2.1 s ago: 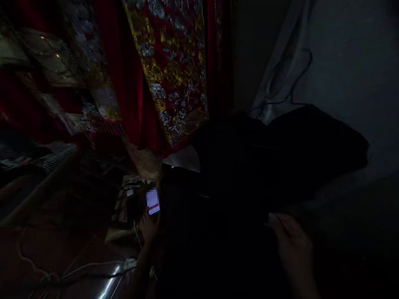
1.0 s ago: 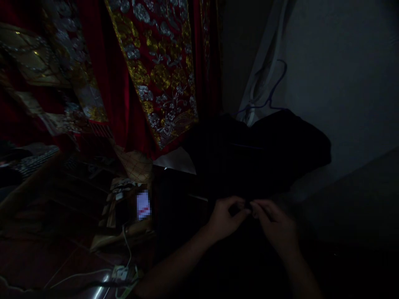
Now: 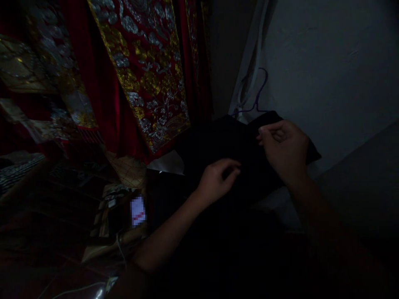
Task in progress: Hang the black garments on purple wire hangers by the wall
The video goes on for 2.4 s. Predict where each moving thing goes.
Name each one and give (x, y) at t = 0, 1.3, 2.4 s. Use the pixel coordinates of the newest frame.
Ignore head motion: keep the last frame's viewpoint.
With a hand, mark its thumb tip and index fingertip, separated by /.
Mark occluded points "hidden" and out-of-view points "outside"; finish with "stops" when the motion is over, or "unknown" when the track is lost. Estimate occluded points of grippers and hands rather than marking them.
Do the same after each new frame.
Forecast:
black zippered dress: (237, 187) (220, 207) (209, 218)
left hand: (239, 171)/(242, 167) (187, 161)/(188, 165) (195, 190)/(199, 183)
right hand: (260, 128)/(262, 131) (234, 185)/(234, 191) (240, 154)/(234, 149)

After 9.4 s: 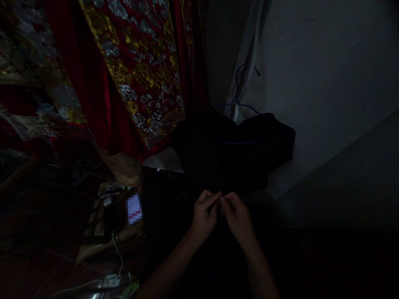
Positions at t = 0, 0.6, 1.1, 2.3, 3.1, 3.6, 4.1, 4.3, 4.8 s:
black zippered dress: (224, 183) (226, 186) (224, 187) (207, 191) (211, 230) (222, 226) (209, 206) (213, 204) (215, 202)
left hand: (217, 202)/(223, 194) (214, 202)/(216, 191) (209, 194)/(214, 193) (163, 129)/(166, 131) (226, 182)/(228, 182) (218, 193)/(217, 201) (195, 176)/(194, 170) (187, 167)/(180, 167) (181, 152)/(174, 159)
right hand: (220, 198)/(221, 204) (219, 199)/(219, 209) (242, 122)/(240, 132) (221, 174)/(221, 183) (220, 183)/(225, 177) (227, 173)/(230, 178) (256, 134)/(252, 135) (248, 139)/(245, 141) (266, 140)/(271, 151)

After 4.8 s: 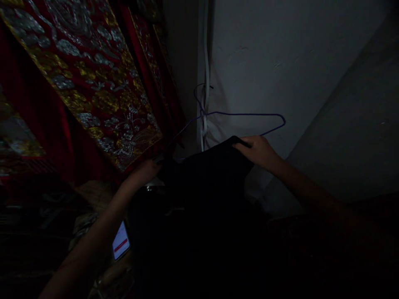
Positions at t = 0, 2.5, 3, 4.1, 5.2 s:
black zippered dress: (199, 212) (205, 186) (212, 182) (200, 190) (194, 194)
purple wire hanger: (209, 125) (203, 117) (180, 114) (238, 118) (213, 121)
left hand: (162, 166)/(155, 174) (171, 127)/(170, 127) (176, 110)/(176, 118) (157, 150)/(170, 154) (168, 199)/(159, 196)
right hand: (234, 144)/(240, 153) (283, 113)/(256, 123) (261, 103)/(233, 126) (249, 150)/(259, 124) (212, 189)/(214, 201)

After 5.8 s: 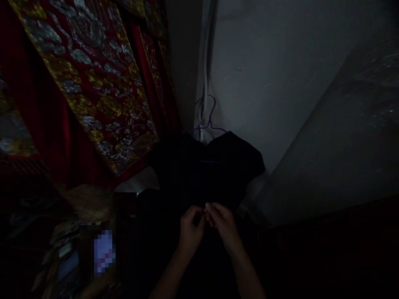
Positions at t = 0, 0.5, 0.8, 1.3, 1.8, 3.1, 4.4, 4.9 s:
black zippered dress: (203, 195) (205, 201) (209, 192) (207, 201) (187, 206) (196, 226) (216, 211) (213, 204)
left hand: (203, 216)/(206, 218) (209, 219)/(206, 226) (210, 205)/(213, 201) (210, 149)/(210, 154) unknown
right hand: (206, 203)/(205, 215) (207, 148)/(204, 154) (215, 147)/(211, 154) (210, 158)/(212, 166) (199, 185)/(202, 195) (213, 153)/(205, 155) (262, 142)/(263, 136) (263, 147)/(262, 147)

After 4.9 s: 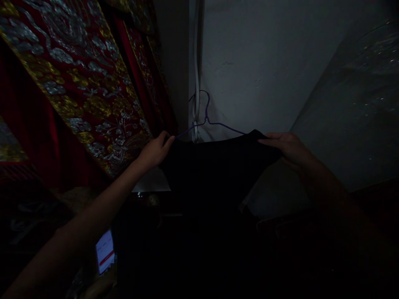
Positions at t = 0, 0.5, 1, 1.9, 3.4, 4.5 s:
black zippered dress: (209, 199) (211, 204) (202, 195) (200, 229) (202, 191) (199, 197)
purple wire hanger: (207, 130) (201, 131) (197, 128) (173, 192) (195, 130) (195, 130)
left hand: (175, 137)/(172, 141) (184, 135)/(185, 136) (168, 135)/(168, 135) (187, 199)/(189, 205) (191, 195)/(184, 184) (197, 208)/(198, 210)

